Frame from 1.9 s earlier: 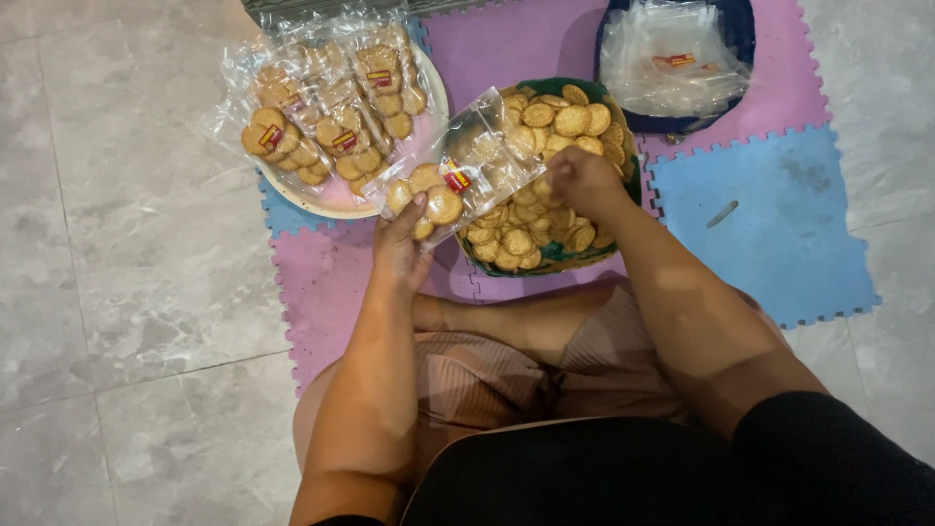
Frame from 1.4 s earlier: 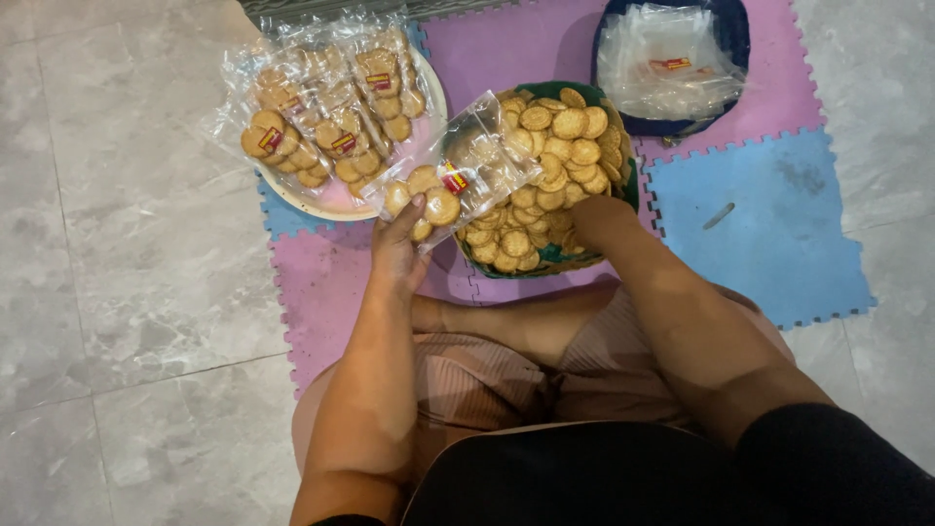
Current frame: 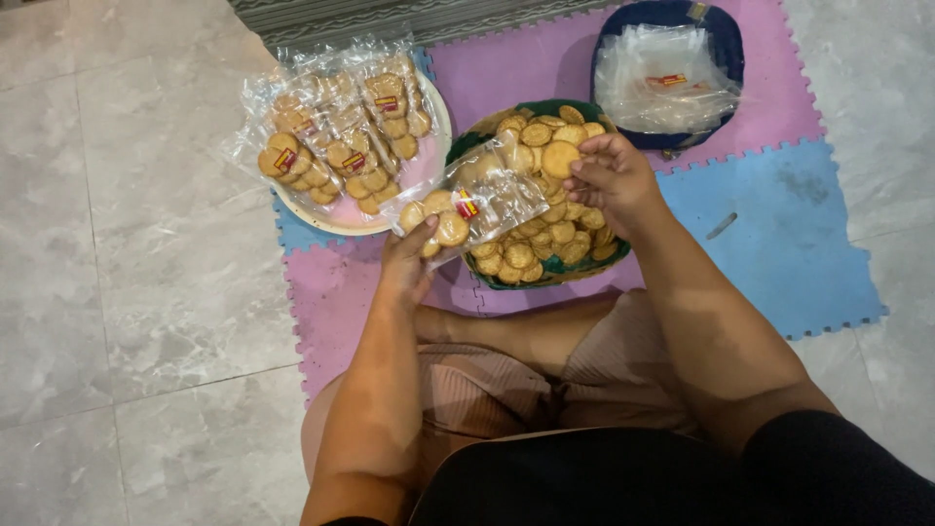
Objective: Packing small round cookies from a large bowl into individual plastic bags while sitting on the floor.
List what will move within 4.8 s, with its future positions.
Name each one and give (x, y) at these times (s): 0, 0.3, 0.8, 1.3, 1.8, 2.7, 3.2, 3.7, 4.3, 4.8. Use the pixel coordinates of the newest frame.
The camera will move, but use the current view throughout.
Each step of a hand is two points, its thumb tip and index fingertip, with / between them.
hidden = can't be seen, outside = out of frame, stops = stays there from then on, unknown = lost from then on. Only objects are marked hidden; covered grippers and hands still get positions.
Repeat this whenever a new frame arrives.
clear plastic cookie bag with red label: (472, 202) (473, 208) (477, 217) (479, 218) (485, 227) (501, 226) (518, 283) (518, 276) (515, 275) (511, 270)
small round cookie: (561, 159) (549, 167) (531, 182) (526, 207) (502, 231) (502, 212) (515, 271) (520, 262) (509, 258) (499, 255)
left hand: (431, 218)/(426, 212) (435, 221)/(431, 214) (442, 225)/(436, 217) (443, 230)/(439, 221) (451, 234)/(447, 223) (408, 202)/(466, 210) (519, 297)/(523, 277) (519, 292)/(521, 271) (518, 285)/(520, 264) (518, 273)/(516, 258)
right hand: (575, 164)/(583, 145) (564, 170)/(571, 150) (543, 187)/(550, 163) (534, 221)/(538, 185) (531, 242)/(518, 217) (548, 225)/(530, 199) (557, 266)/(532, 256) (540, 265)/(521, 236) (529, 255)/(523, 246) (534, 214)/(518, 204)

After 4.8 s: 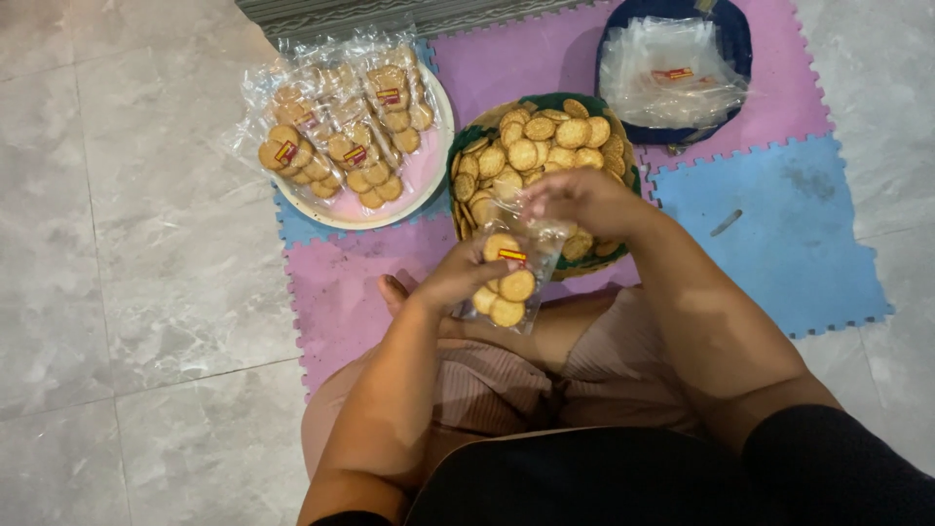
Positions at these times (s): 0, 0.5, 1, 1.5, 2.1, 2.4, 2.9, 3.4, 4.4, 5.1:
clear plastic cookie bag with red label: (513, 264) (470, 223) (471, 225) (468, 224) (472, 226) (488, 234) (498, 251) (500, 251) (503, 260) (506, 270)
small round cookie: (501, 250) (450, 218) (453, 218) (450, 217) (455, 219) (471, 228) (485, 242) (488, 243) (493, 244) (502, 254)
small round cookie: hidden hidden hidden hidden hidden hidden (535, 172) (528, 205) (524, 244) (528, 263)
left hand: (519, 268)/(518, 252) (465, 233)/(462, 219) (468, 233)/(466, 218) (471, 232)/(466, 218) (475, 237)/(469, 220) (486, 253)/(483, 235) (499, 265)/(498, 247) (499, 266)/(500, 248) (503, 264)/(503, 251) (498, 288)/(507, 253)
right hand: (536, 209)/(521, 198) (583, 183)/(583, 179) (566, 185)/(575, 170) (568, 181)/(569, 175) (561, 198)/(551, 180) (571, 160)/(569, 148) (541, 173)/(550, 148) (530, 206)/(527, 189) (521, 236)/(516, 221) (530, 258)/(530, 254)

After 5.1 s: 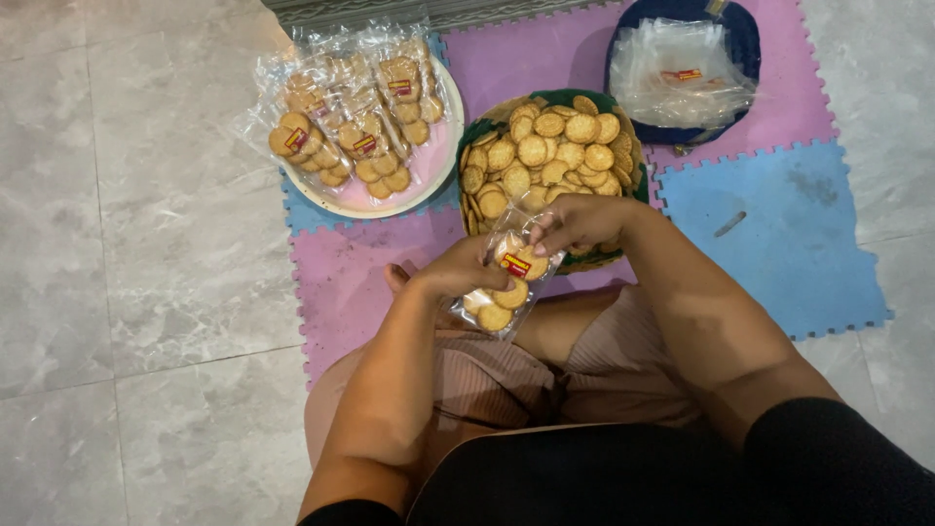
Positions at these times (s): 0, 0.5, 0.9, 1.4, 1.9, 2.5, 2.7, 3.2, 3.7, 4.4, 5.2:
clear plastic cookie bag with red label: (510, 269) (512, 268) (508, 260) (511, 263) (500, 247) (460, 215) (463, 216) (467, 218) (460, 214) (487, 241) (494, 249)
small round cookie: (507, 253) (509, 251) (504, 244) (502, 250) (488, 238) (442, 210) (445, 210) (449, 211) (443, 209) (472, 233) (482, 240)
small round cookie: (532, 263) (533, 263) (526, 257) (527, 260) (513, 249) (471, 211) (474, 213) (479, 213) (471, 210) (497, 242) (504, 252)
small round cookie: hidden hidden hidden hidden hidden hidden hidden hidden hidden (545, 168) (516, 204)
left hand: (502, 286)/(511, 252) (510, 288)/(522, 244) (509, 281)/(515, 236) (512, 276)/(515, 245) (507, 262)/(508, 221) (461, 228)/(452, 194) (464, 230)/(455, 196) (468, 232)/(458, 198) (457, 228)/(451, 200) (488, 254)/(491, 216) (497, 263)/(500, 228)
right hand: (535, 257)/(535, 253) (534, 252)/(535, 251) (527, 244)/(530, 236) (530, 245)/(515, 230) (534, 225)/(534, 210) (541, 251)/(537, 235) (542, 245)/(531, 230) (534, 240)/(526, 225) (534, 231)/(528, 220) (560, 165)/(559, 151) (530, 207)/(523, 187)

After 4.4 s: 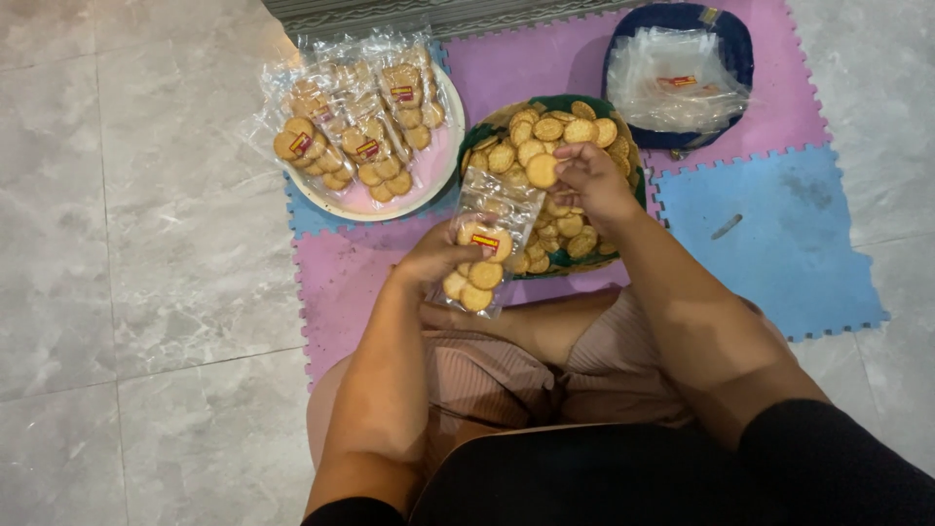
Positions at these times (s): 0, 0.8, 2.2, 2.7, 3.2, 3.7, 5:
clear plastic cookie bag with red label: (486, 243) (493, 251) (496, 260) (452, 222) (437, 213) (476, 231) (488, 243)
small round cookie: (472, 235) (482, 242) (485, 254) (435, 225) (424, 221) (460, 232) hidden
small round cookie: (497, 244) (504, 254) (511, 259) (461, 217) (450, 207) (486, 225) (498, 241)
small round cookie: (544, 171) (515, 206) (491, 230) (429, 201) (411, 195) (456, 208) (474, 221)
left hand: (488, 255)/(490, 218) (497, 265)/(499, 230) (501, 255)/(502, 239) (436, 207)/(437, 202) (414, 192)/(419, 193) (480, 224)/(466, 204) (497, 243)/(488, 213)
right hand: (558, 168)/(557, 155) (529, 208)/(522, 189) (506, 223)/(505, 203) (535, 215)/(530, 206) (544, 265)/(551, 262) (539, 190)/(550, 164) (565, 161)/(562, 153)

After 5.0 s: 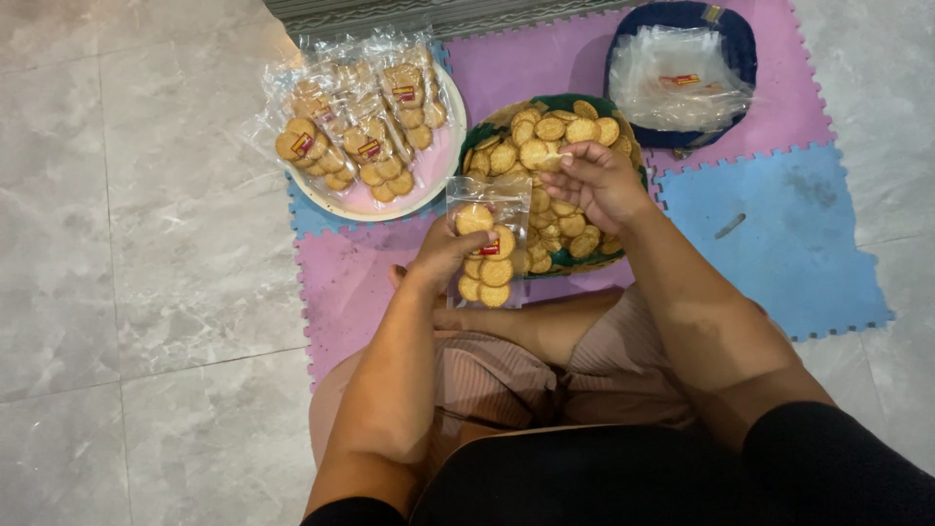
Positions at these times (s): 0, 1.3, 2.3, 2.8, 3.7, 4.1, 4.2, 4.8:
clear plastic cookie bag with red label: (488, 243) (496, 257) (490, 273) (491, 277) (489, 268) (487, 263) (489, 264) (499, 270)
small round cookie: (498, 241) (506, 259) (501, 273) (504, 278) (503, 269) (500, 264) (501, 267) (507, 274)
small round cookie: (473, 221) (488, 235) (489, 247) (493, 251) (490, 241) (486, 237) (486, 238) (496, 245)
small round cookie: (554, 158) (544, 179) (517, 246) (522, 250) (516, 245) (512, 239) (512, 245) (522, 254)
left hand: (497, 242)/(488, 213) (505, 261)/(501, 230) (498, 273)/(504, 240) (499, 277)/(506, 244) (503, 264)/(501, 233) (503, 259)/(499, 225) (504, 260)/(501, 226) (514, 252)/(511, 234)
right hand: (565, 160)/(562, 152) (538, 181)/(543, 153) (527, 249)/(525, 235) (530, 254)/(524, 241) (518, 249)/(518, 230) (521, 242)/(521, 226) (522, 248)/(523, 235) (531, 248)/(528, 241)

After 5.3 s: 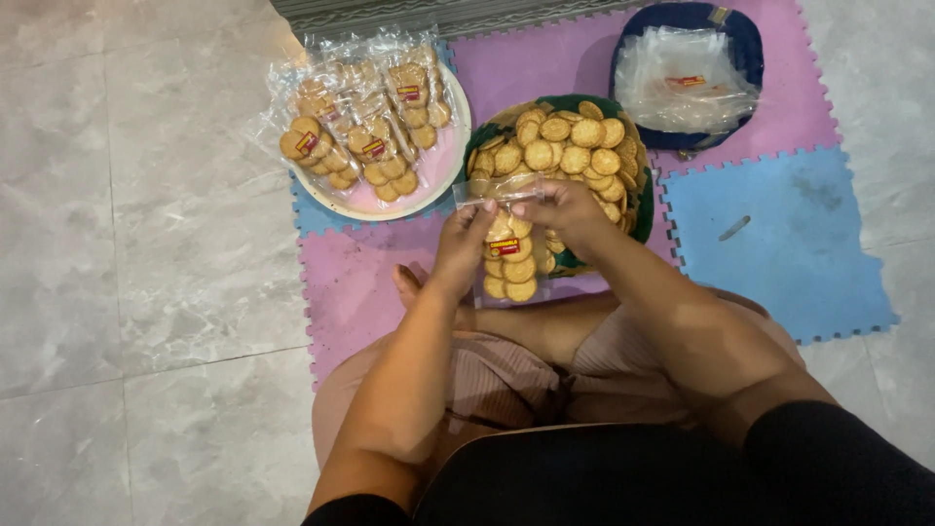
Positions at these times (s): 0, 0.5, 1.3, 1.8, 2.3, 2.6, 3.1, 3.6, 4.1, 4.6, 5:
left hand: (491, 202)/(500, 209) (497, 212)/(497, 209) (500, 205)/(502, 205) (485, 197)/(491, 204) (497, 201)/(498, 207) (497, 205)/(494, 214) (480, 196)/(485, 205) (489, 201)/(494, 208) (498, 206)/(493, 214) (475, 194)/(475, 218) (471, 192)/(468, 216)
right hand: (511, 215)/(512, 198) (508, 215)/(512, 204) (510, 217)/(516, 214) (518, 199)/(530, 206) (517, 190)/(523, 201) (511, 201)/(518, 209) (521, 186)/(526, 200) (516, 193)/(524, 204) (508, 202)/(517, 207) (531, 180)/(537, 195) (507, 201)/(512, 201)

